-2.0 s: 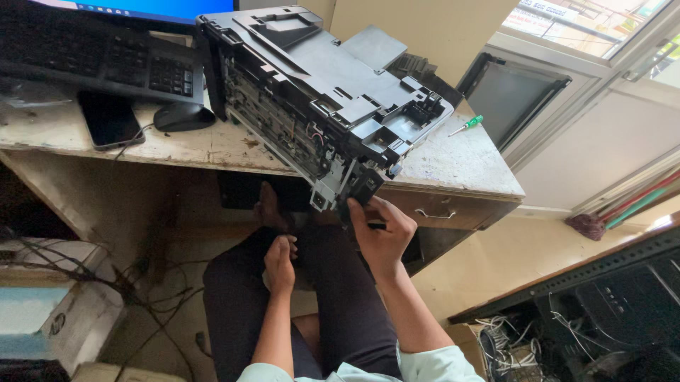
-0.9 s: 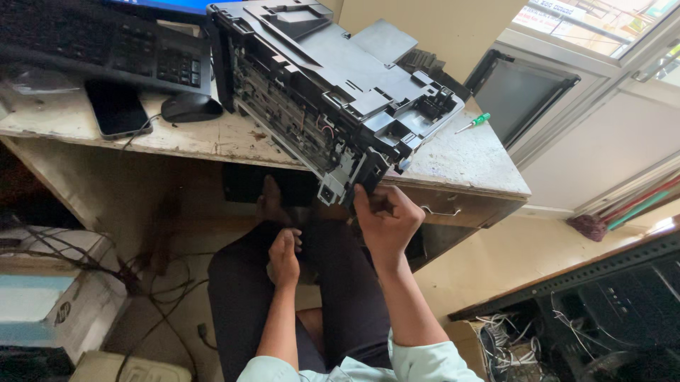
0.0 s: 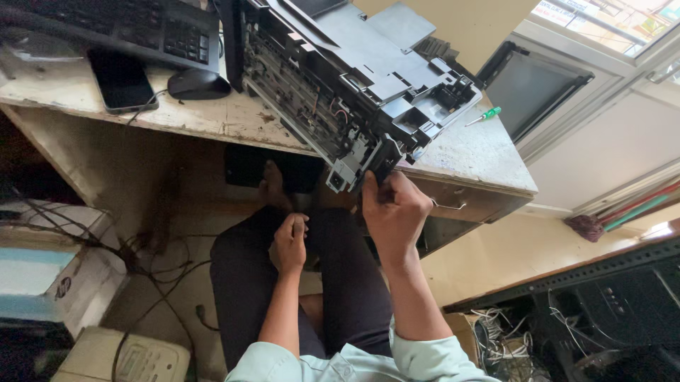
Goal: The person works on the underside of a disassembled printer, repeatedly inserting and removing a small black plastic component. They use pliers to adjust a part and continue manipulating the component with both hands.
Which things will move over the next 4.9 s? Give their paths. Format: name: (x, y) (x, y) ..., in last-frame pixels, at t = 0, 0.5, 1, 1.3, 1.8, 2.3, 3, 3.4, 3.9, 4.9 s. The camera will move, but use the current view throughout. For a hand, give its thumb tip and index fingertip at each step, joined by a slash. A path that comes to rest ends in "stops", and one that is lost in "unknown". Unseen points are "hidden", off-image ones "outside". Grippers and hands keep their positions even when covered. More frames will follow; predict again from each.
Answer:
small black plastic cover: (381, 163) (386, 167) (391, 165) (389, 165) (386, 164) (391, 168) (408, 171) (415, 176) (405, 173) (412, 170)
disassembled printer: (351, 74) (351, 74) (363, 71) (361, 71) (363, 73) (367, 73) (346, 66) (344, 67) (341, 71) (348, 68)
left hand: (300, 217)/(309, 219) (314, 216)/(313, 210) (379, 164)/(377, 152) (377, 167)/(376, 151) (375, 167)/(376, 153) (380, 165)/(383, 159) (390, 164)/(397, 152) (399, 170)/(398, 151) (378, 173)/(393, 154) (384, 179)/(392, 160)
right hand: (370, 173)/(383, 187) (374, 174)/(385, 185) (380, 179)/(383, 180) (379, 178)/(382, 174) (377, 178)/(379, 176) (382, 175)/(384, 172) (399, 174)/(401, 165) (403, 176)/(406, 162) (396, 178)/(397, 169) (398, 175)/(403, 181)

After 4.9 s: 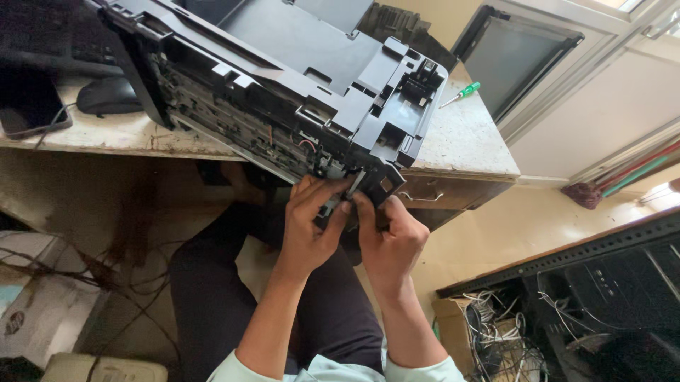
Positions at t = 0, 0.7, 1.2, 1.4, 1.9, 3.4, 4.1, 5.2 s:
small black plastic cover: (379, 186) (370, 188) (370, 187) (369, 189) (369, 189) (382, 222) (378, 212) (372, 206)
disassembled printer: (287, 69) (287, 71) (291, 71) (289, 74) (291, 76) (295, 76) (305, 76) (297, 76)
left hand: (346, 201)/(353, 178) (343, 209)/(349, 177) (350, 207)/(350, 179) (351, 203)/(350, 181) (350, 195)/(351, 176) (348, 192)/(352, 179) (356, 189)/(348, 179) (338, 197)/(349, 182)
right hand: (363, 193)/(370, 199) (365, 203)/(374, 198) (366, 196)/(376, 202) (365, 197)/(374, 205) (362, 200)/(374, 215) (378, 224)/(390, 234) (375, 212)/(386, 210) (361, 206)/(378, 217)

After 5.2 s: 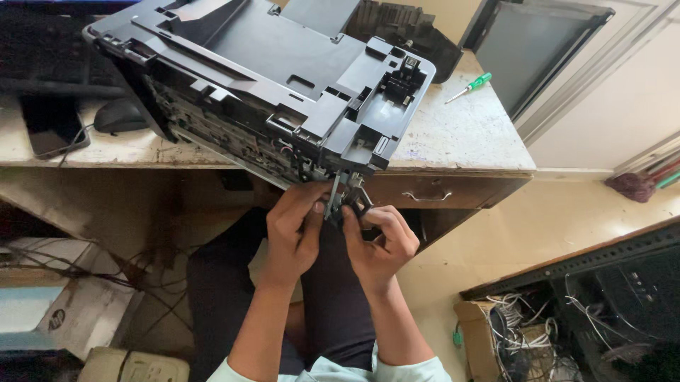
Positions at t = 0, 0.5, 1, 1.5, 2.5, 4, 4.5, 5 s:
small black plastic cover: (358, 206) (351, 195) (348, 207) (355, 203) (368, 218) (356, 191) (350, 190) (348, 192)
left hand: (321, 198)/(331, 183) (322, 202)/(332, 177) (324, 198)/(333, 179) (324, 200)/(333, 176) (325, 197)/(333, 177) (338, 207)/(333, 183) (340, 207)/(334, 177) (334, 206)/(334, 177)
right hand: (347, 206)/(363, 216) (344, 199)/(355, 205) (351, 211)/(359, 203) (361, 206)/(368, 200) (373, 217)/(384, 217) (352, 198)/(364, 198) (353, 196)/(372, 173) (347, 194)/(365, 172)

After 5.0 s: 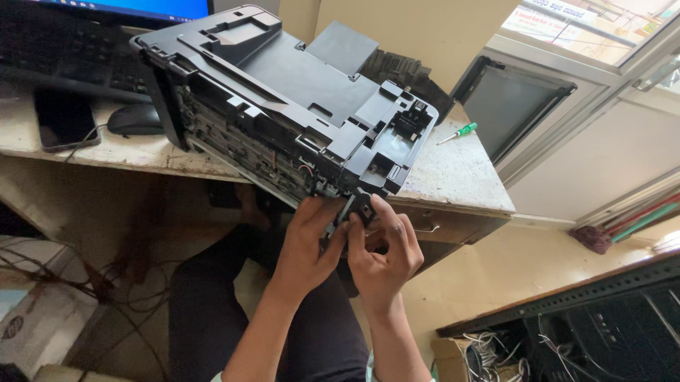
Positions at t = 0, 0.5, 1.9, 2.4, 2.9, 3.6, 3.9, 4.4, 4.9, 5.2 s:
left hand: (342, 225)/(346, 199) (340, 224)/(344, 200) (354, 216)/(350, 200) (372, 230)/(353, 194) (374, 229)/(354, 193) (367, 231)/(352, 197) (366, 230)/(352, 196) (375, 232)/(354, 196) (356, 222)/(351, 201) (356, 223)/(352, 201)
right hand: (357, 215)/(377, 196) (353, 224)/(362, 191) (367, 220)/(377, 195) (366, 232)/(371, 197) (369, 227)/(370, 182) (372, 215)/(376, 186) (367, 210)/(375, 184) (365, 217)/(373, 181) (356, 202)/(371, 199) (359, 199)/(378, 214)

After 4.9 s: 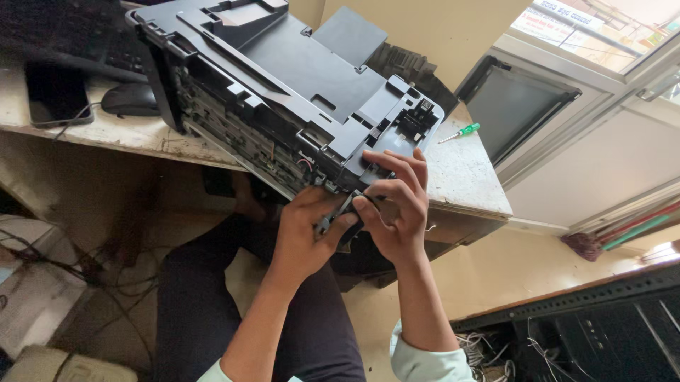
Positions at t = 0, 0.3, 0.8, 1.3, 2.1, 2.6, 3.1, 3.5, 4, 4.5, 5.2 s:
left hand: (354, 216)/(350, 195) (354, 217)/(350, 195) (350, 217)/(351, 191) (349, 220)/(349, 197) (340, 218)/(346, 196) (339, 216)/(345, 197) (333, 230)/(347, 199) (326, 229)/(343, 199) (342, 218)/(343, 198) stops
right hand: (355, 196)/(370, 195) (359, 194)/(377, 210) (354, 191)/(369, 200) (354, 194)/(372, 204) (353, 226)/(385, 223) (348, 237)/(348, 225) (351, 229)/(352, 220) (346, 234)/(347, 228) (343, 234)/(346, 227) (346, 236)/(345, 233) (344, 232)/(343, 237)

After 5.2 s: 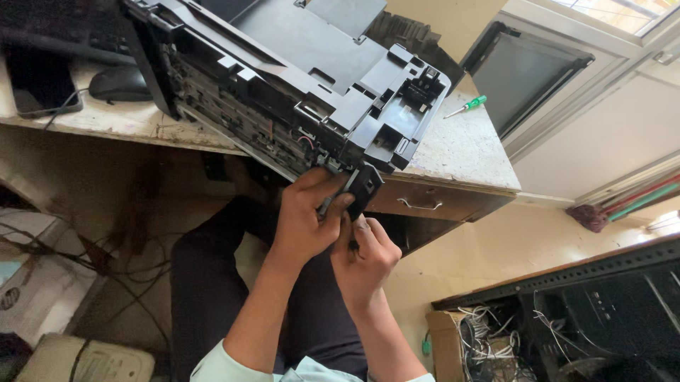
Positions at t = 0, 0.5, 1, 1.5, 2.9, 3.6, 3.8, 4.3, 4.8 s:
small black plastic cover: (362, 191) (363, 194) (364, 192) (366, 192) (364, 192) (364, 193) (363, 190) (367, 192) (451, 149)
disassembled printer: (292, 72) (288, 77) (288, 85) (288, 89) (292, 89) (291, 90) (290, 90) (289, 92) (297, 79)
left hand: (346, 196)/(350, 176) (325, 204)/(347, 175) (338, 202)/(345, 174) (336, 200)/(343, 176) (330, 205)/(346, 177) (329, 201)/(346, 174) (327, 201)/(345, 174) (329, 203)/(343, 175) (342, 201)/(344, 177)
right hand: (350, 214)/(348, 218) (350, 211)/(353, 216) (351, 210)/(354, 217) (351, 207)/(360, 227) (350, 202)/(351, 198) (349, 203)/(350, 199) (347, 202)/(349, 193) (351, 205)/(352, 195) (444, 162)/(447, 170)

